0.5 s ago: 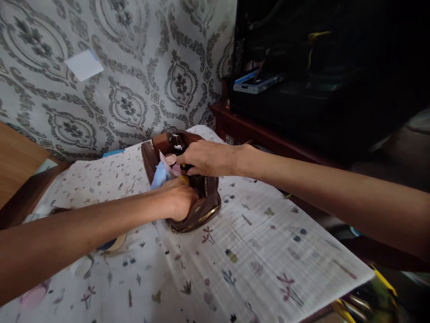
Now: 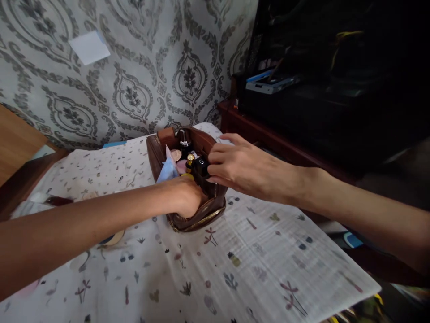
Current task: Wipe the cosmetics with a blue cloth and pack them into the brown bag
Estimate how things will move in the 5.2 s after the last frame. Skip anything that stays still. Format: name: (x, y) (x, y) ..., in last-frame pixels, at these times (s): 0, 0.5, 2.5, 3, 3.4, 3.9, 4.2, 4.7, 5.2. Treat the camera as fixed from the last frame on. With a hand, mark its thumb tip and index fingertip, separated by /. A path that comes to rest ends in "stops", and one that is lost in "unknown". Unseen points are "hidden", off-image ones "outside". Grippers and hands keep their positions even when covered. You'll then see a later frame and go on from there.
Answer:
blue cloth: (167, 171) (167, 176) hidden (127, 237) (126, 233) (123, 225) (137, 217) (137, 194) (138, 196)
gold compact with round black lid: hidden (204, 193) (193, 193) (193, 193) (193, 193) (193, 193) (193, 193) (193, 193) hidden
dark bottle with gold cap: (191, 163) (191, 163) hidden (154, 231) (156, 225) (160, 213) (172, 206) (226, 157) (178, 179)
right hand: (207, 173)/(212, 179) (214, 181)/(215, 186) unknown

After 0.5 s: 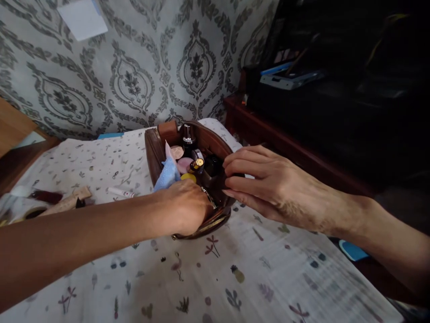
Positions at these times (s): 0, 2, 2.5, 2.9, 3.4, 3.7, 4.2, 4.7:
blue cloth: (167, 176) hidden (117, 249) (115, 250) (109, 252) (128, 242) (131, 200) (133, 201)
gold compact with round black lid: (209, 198) (197, 199) (197, 199) (197, 199) (197, 199) (197, 199) (197, 199) hidden
dark bottle with gold cap: (198, 168) hidden (150, 241) (153, 238) (159, 231) (176, 225) (247, 164) (181, 182)

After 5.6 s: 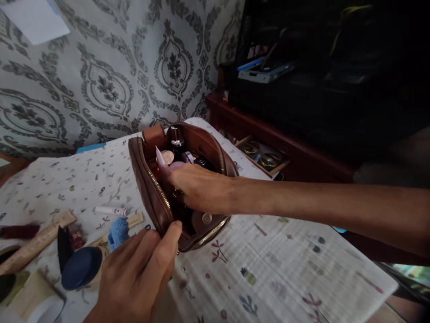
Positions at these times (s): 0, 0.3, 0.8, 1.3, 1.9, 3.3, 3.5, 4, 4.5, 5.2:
blue cloth: (118, 232) (116, 236) outside outside outside (94, 306) outside (103, 303) (102, 313) (98, 318)
slim beige tube with metallic cap: (132, 221) (132, 221) (132, 221) (132, 221) (132, 221) (132, 221) (123, 227) (120, 217) (117, 236) (89, 271)
left hand: (167, 247)/(180, 226) (171, 246)/(180, 224) (135, 306)/(130, 273) outside/(115, 320) outside/(67, 302) (58, 306)/(67, 271) outside/(74, 296) (92, 318)/(105, 303) (88, 317)/(95, 312) (86, 322)/(88, 296)
right hand: (184, 192)/(171, 190) (181, 179)/(176, 186) outside outside outside/(86, 295) (102, 275)/(102, 260) (119, 249)/(111, 236) (117, 234)/(117, 228) (90, 275)/(114, 248) outside/(90, 293)

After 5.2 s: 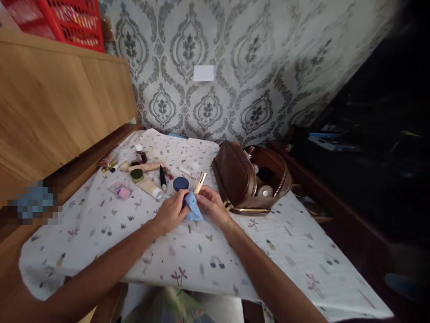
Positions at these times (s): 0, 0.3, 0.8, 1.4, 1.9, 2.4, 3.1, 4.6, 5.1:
blue cloth: (192, 206) (191, 209) (189, 210) (158, 180) (164, 177) (165, 175) hidden hidden (167, 182)
slim beige tube with metallic cap: (200, 184) (195, 186) (202, 193) (199, 200) (189, 198) stops
black tube with silver cap: (163, 178) (163, 178) (163, 178) (163, 178) hidden hidden hidden (179, 189) (181, 196)
left hand: (188, 204)/(190, 195) (191, 206)/(191, 194) (190, 207)/(190, 206) (157, 178)/(161, 168) (166, 177)/(161, 175) (170, 177)/(163, 169) unknown
right hand: (195, 195)/(196, 193) (194, 197)/(193, 195) (202, 189)/(197, 190) (197, 192)/(201, 183) (199, 196)/(198, 190) (199, 197)/(196, 194) (199, 193)/(196, 190) (186, 203)/(185, 199) (187, 202)/(185, 207)

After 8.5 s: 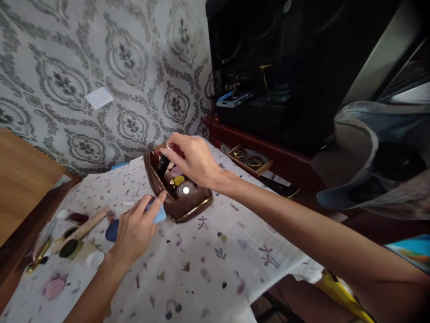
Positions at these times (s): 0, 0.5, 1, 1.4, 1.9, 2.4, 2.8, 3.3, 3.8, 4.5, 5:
left hand: (144, 214)/(164, 194) (145, 217)/(165, 193) (143, 222)/(166, 188) (145, 220)/(166, 187) (146, 221)/(166, 189) (145, 221)/(165, 187) (145, 222)/(163, 187) (146, 222)/(164, 188) (151, 214)/(166, 190) (154, 215)/(164, 189) (155, 215)/(165, 188)
right hand: (162, 149)/(168, 154) (160, 166)/(157, 164) (162, 168)/(159, 163) (157, 162)/(155, 162) (159, 161)/(157, 164) (172, 188)/(170, 181) (168, 177)/(164, 176) (170, 177)/(167, 178) (174, 168)/(174, 174) (163, 152)/(161, 158) (153, 171)/(158, 171)

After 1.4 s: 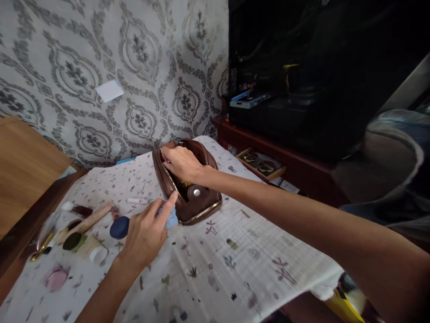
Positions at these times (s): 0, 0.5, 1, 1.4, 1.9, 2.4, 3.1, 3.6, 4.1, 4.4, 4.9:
black tube with silver cap: hidden hidden hidden hidden hidden hidden hidden hidden hidden (165, 156) (165, 147)
left hand: (153, 220)/(178, 189) (154, 222)/(177, 190) (153, 221)/(176, 188) (153, 223)/(175, 188) (154, 223)/(175, 189) (159, 215)/(177, 191) stops
right hand: (167, 161)/(165, 160) (169, 160)/(166, 162) (181, 189)/(179, 181) (177, 177)/(172, 175) (179, 177)/(175, 178) (186, 168)/(186, 175) (173, 150)/(171, 156) (161, 169)/(165, 169) unknown

